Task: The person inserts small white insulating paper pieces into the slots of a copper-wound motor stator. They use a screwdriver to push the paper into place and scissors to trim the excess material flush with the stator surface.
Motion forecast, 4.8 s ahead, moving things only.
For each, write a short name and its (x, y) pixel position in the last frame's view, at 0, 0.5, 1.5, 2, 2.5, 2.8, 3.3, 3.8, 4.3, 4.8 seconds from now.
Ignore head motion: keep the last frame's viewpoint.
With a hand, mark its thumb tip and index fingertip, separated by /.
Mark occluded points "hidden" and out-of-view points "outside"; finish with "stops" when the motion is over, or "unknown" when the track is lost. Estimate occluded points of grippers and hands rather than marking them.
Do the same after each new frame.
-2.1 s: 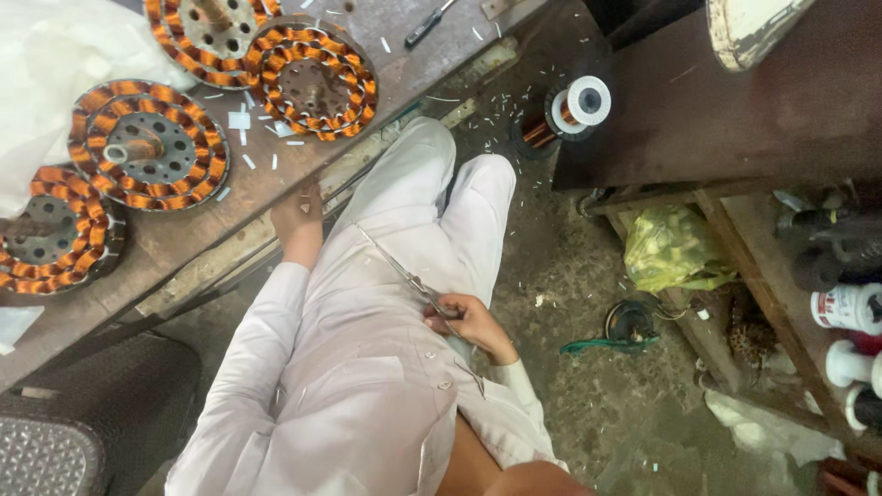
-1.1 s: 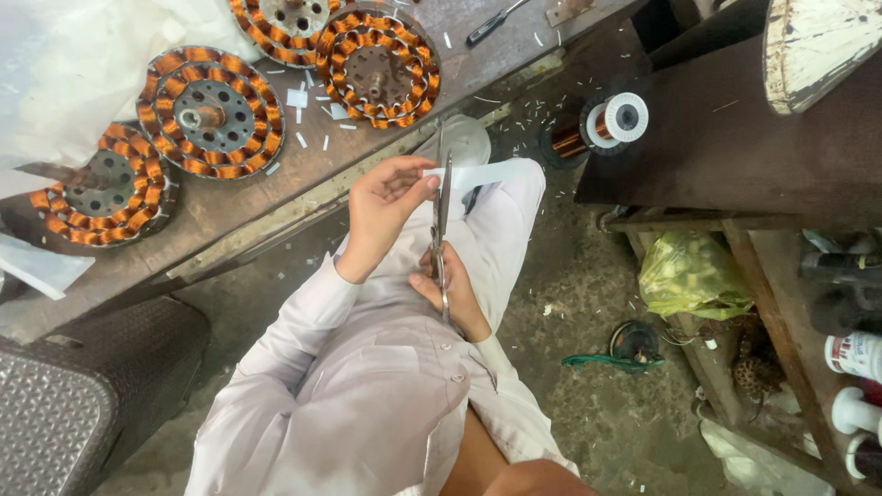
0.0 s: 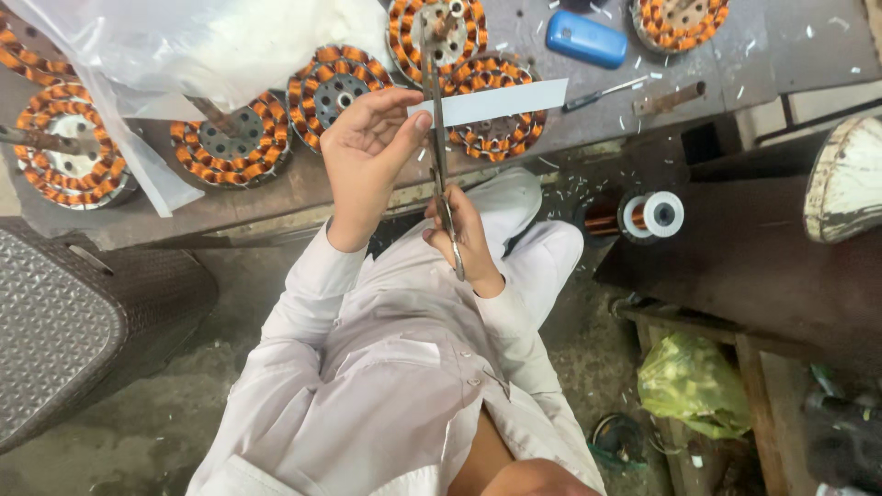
large metal scissors: (440, 165) (417, 141) (464, 185) (475, 196) (503, 288) (493, 236) (482, 226) (457, 303) stops
long white paper strip: (489, 103) (448, 81) (427, 89) stops
small white paper piece: hidden hidden (468, 141) (483, 154) (484, 144) (510, 170) (499, 173) (480, 164) (526, 200) (518, 207)
left hand: (424, 118)/(416, 91) (384, 83)/(375, 57) (465, 147)/(462, 123) (484, 160)/(481, 134) (482, 149)/(482, 128) (508, 178)/(508, 153) (496, 182)/(497, 157) (476, 164)/(476, 138) (514, 207)/(520, 196) (506, 211)/(510, 202)
right hand: (426, 234)/(432, 212) (414, 219)/(416, 206) (447, 233)/(463, 214) (461, 254)/(469, 248) (483, 313)/(491, 308) (471, 265)/(485, 259) (470, 263)/(483, 261) (482, 336)/(491, 324) (529, 208)/(533, 200) (521, 215)/(523, 209)

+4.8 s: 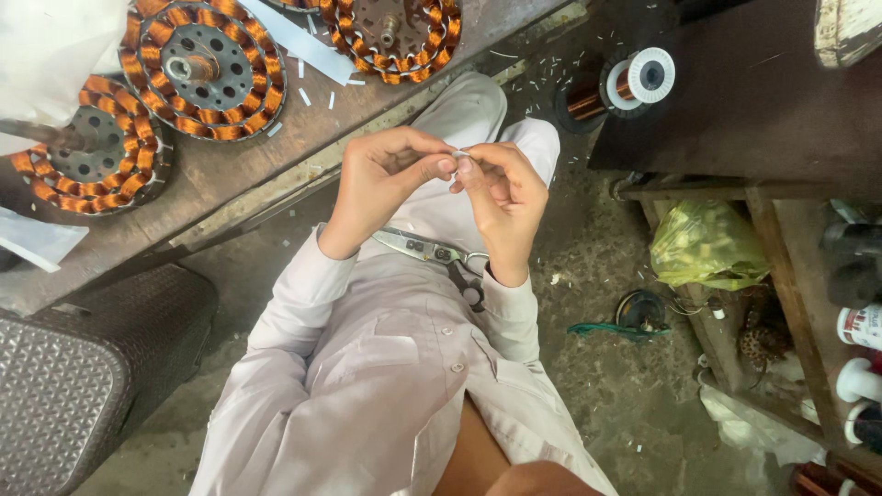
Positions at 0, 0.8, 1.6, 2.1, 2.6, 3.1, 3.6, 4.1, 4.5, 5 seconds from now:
copper-wound motor stator: (390, 23) (390, 23) (390, 23) (390, 23) (390, 23) (423, 7) outside outside (430, 2) (430, 17)
small white paper piece: (458, 154) (471, 143) (473, 149) (469, 151) (475, 61) (468, 5) (456, 16) (454, 17) (439, 25) (432, 19)
left hand: (445, 163)/(448, 150) (455, 152)/(460, 124) (456, 158)/(465, 147) (458, 152)/(456, 145) (421, 22)/outside (441, 12)/outside (430, 25)/outside (437, 30)/(426, 9) (438, 59)/(427, 40) (435, 62)/(423, 46)
right hand: (462, 164)/(463, 156) (486, 148)/(488, 130) (478, 154)/(486, 139) (468, 161)/(478, 143) (473, 72)/(481, 52) (477, 11)/(485, 2) (468, 37)/(464, 19) (463, 32)/(469, 17) (451, 51)/(443, 25) (461, 34)/(448, 18)

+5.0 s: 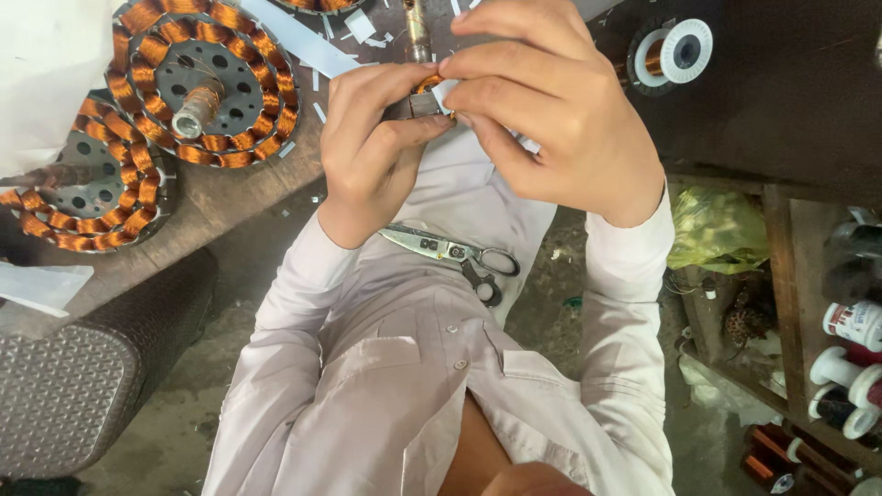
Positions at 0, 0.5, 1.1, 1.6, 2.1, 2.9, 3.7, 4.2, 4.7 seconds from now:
small white paper piece: (445, 95) (455, 106) (467, 98) (473, 121) (470, 126) (459, 113) (460, 114) (459, 111) (457, 106)
left hand: (446, 120)/(434, 114) (446, 125)/(430, 120) (436, 124)/(435, 116) (429, 127)/(432, 120) (431, 125)/(434, 118) (441, 120)/(431, 117) (431, 126)/(433, 119) (435, 125)/(432, 118) (428, 119)/(421, 67)
right hand: (479, 107)/(466, 100) (475, 115)/(470, 101) (482, 108)/(477, 90) (489, 125)/(491, 127) (481, 129)/(489, 129) (471, 129)/(472, 124) (475, 117)/(478, 118) (473, 123)/(463, 120) (475, 137)/(458, 117)

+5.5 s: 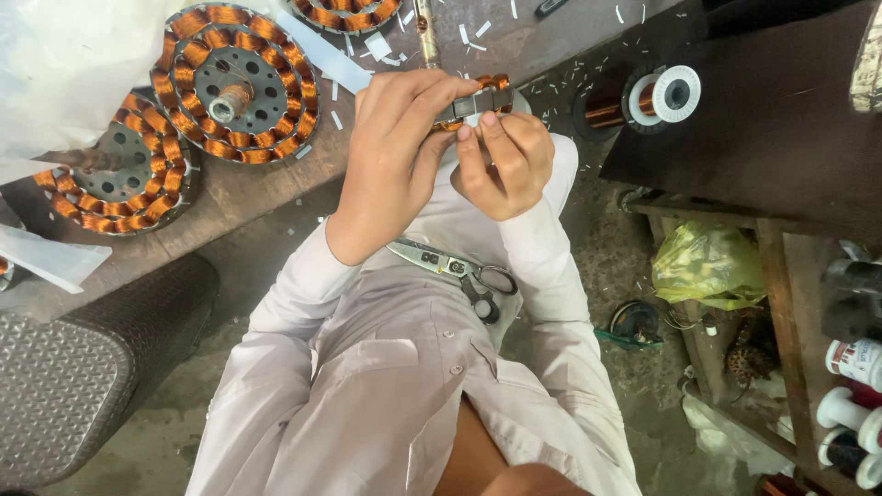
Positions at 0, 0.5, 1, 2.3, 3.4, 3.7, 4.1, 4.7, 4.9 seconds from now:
copper-wound motor stator: (456, 105) (446, 81) (460, 84) (435, 136) (437, 135) (435, 135) (444, 134) (456, 101) (460, 91)
small white paper piece: (471, 121) (467, 94) (481, 93) hidden hidden hidden (467, 137) hidden hidden
left hand: (447, 131)/(467, 84) (443, 112)/(455, 57) (442, 116)/(463, 63) (456, 169)/(449, 138) (464, 174)/(460, 136) (458, 167)/(449, 128) (468, 165)/(447, 111) (481, 117)/(467, 70) (484, 94)/(474, 51)
right hand: (476, 118)/(464, 128) (476, 97)/(471, 102) (498, 119)/(486, 101) (425, 197)/(455, 125) (411, 213)/(466, 123) (408, 204)/(462, 117) (427, 190)/(474, 111) (474, 131)/(495, 100) (485, 119)/(502, 84)

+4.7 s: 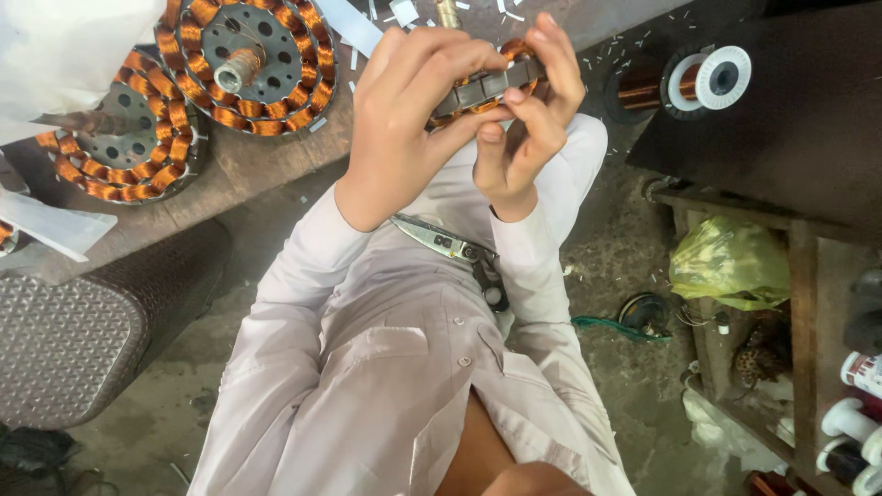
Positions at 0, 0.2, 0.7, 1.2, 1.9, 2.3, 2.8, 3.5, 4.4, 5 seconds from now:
large metal scissors: (462, 249) (462, 249) (462, 249) (462, 249) (462, 249) (462, 249) (462, 249) (455, 261) (412, 210) (404, 209)
long white paper strip: (347, 22) (347, 22) (347, 22) (347, 22) (347, 22) (347, 22) (347, 22) (350, 98) (364, 130) (349, 117)
copper-wound motor stator: (474, 88) (479, 73) (473, 50) (446, 116) (459, 87) (462, 64) (463, 53) (437, 100) stops
left hand: (501, 110)/(489, 57) (506, 84)/(499, 36) (489, 71)/(482, 19) (458, 116)/(427, 75) (464, 82)/(417, 60) (469, 57)/(434, 38) (471, 15)/outside (409, 146)/(362, 88) (391, 157)/(383, 143) (337, 125)/(328, 117)
right hand: (492, 125)/(518, 91) (505, 111)/(527, 73) (506, 96)/(514, 57) (454, 135)/(528, 97) (483, 106)/(500, 81) (501, 95)/(493, 37) (515, 61)/outside (487, 310)/(486, 279) (428, 272)/(406, 234) (402, 263)/(403, 239)

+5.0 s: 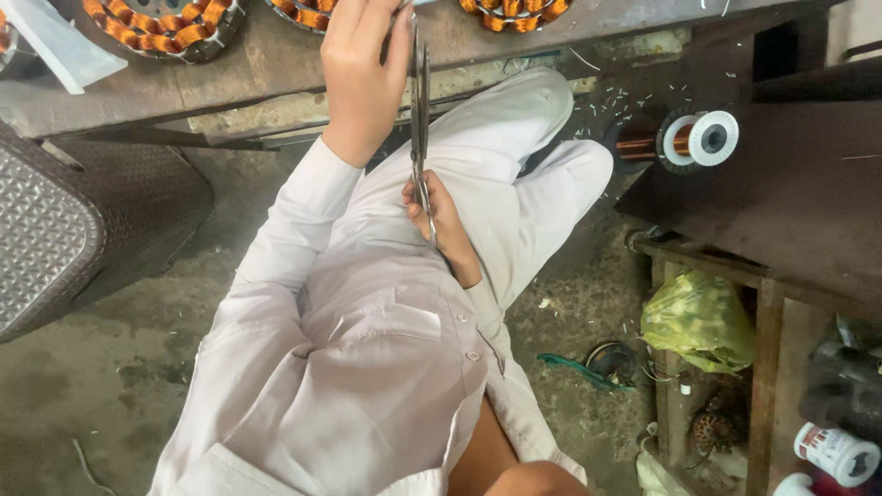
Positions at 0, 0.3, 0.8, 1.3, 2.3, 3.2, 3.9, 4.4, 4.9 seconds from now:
large metal scissors: (419, 163) (419, 159) (421, 145) (421, 149) (456, 184) (452, 237) (452, 221) stops
long white paper strip: (420, 3) outside stops
copper-wound motor stator: (514, 6) (514, 6) (514, 6) (514, 6) (514, 6) (514, 6) (514, 6) (514, 6) outside
small white paper piece: hidden (401, 26) (413, 43) (415, 44) (430, 75) (418, 70) (499, 76) outside outside
left hand: (403, 14)/outside (402, 31)/(404, 8) (411, 47)/(407, 24) (413, 45)/(412, 24) (423, 77)/(422, 52) (410, 69)/(412, 47) (497, 66)/(509, 53) outside outside
right hand: (406, 209)/(409, 193) (401, 196)/(413, 193) (394, 179)/(422, 189) (398, 178)/(411, 177) (430, 228)/(455, 215) (468, 284)/(482, 258) (522, 89)/(518, 73) outside outside

